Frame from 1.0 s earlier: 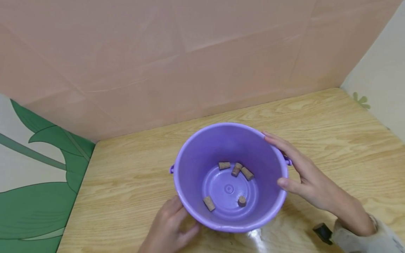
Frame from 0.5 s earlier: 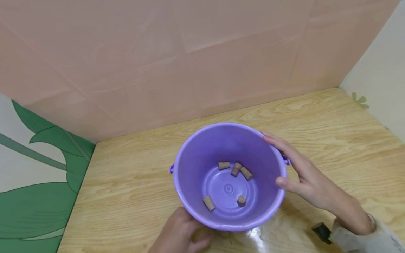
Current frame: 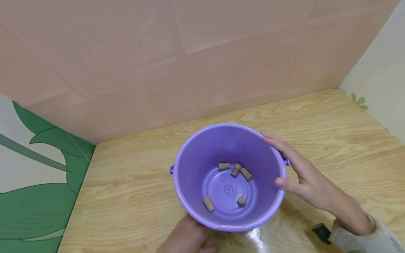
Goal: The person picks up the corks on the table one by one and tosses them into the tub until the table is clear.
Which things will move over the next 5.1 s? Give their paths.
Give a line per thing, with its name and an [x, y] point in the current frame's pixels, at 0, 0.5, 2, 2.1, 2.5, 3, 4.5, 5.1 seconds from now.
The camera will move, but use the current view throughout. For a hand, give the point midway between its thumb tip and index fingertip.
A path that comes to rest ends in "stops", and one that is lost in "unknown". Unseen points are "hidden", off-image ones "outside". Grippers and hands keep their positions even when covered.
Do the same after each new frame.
light tan cork: hidden hidden hidden hidden [214, 247] [216, 225] [216, 179] [218, 179]

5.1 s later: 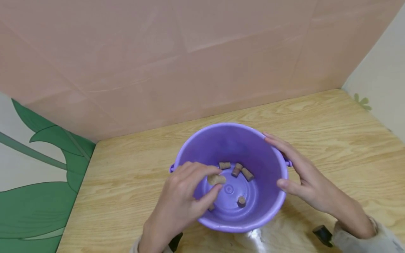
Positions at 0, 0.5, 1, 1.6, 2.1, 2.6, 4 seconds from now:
light tan cork: [217, 180] [230, 198] stops
left hand: [228, 180] [228, 181] [224, 180] [240, 219] [246, 249] outside [226, 236]

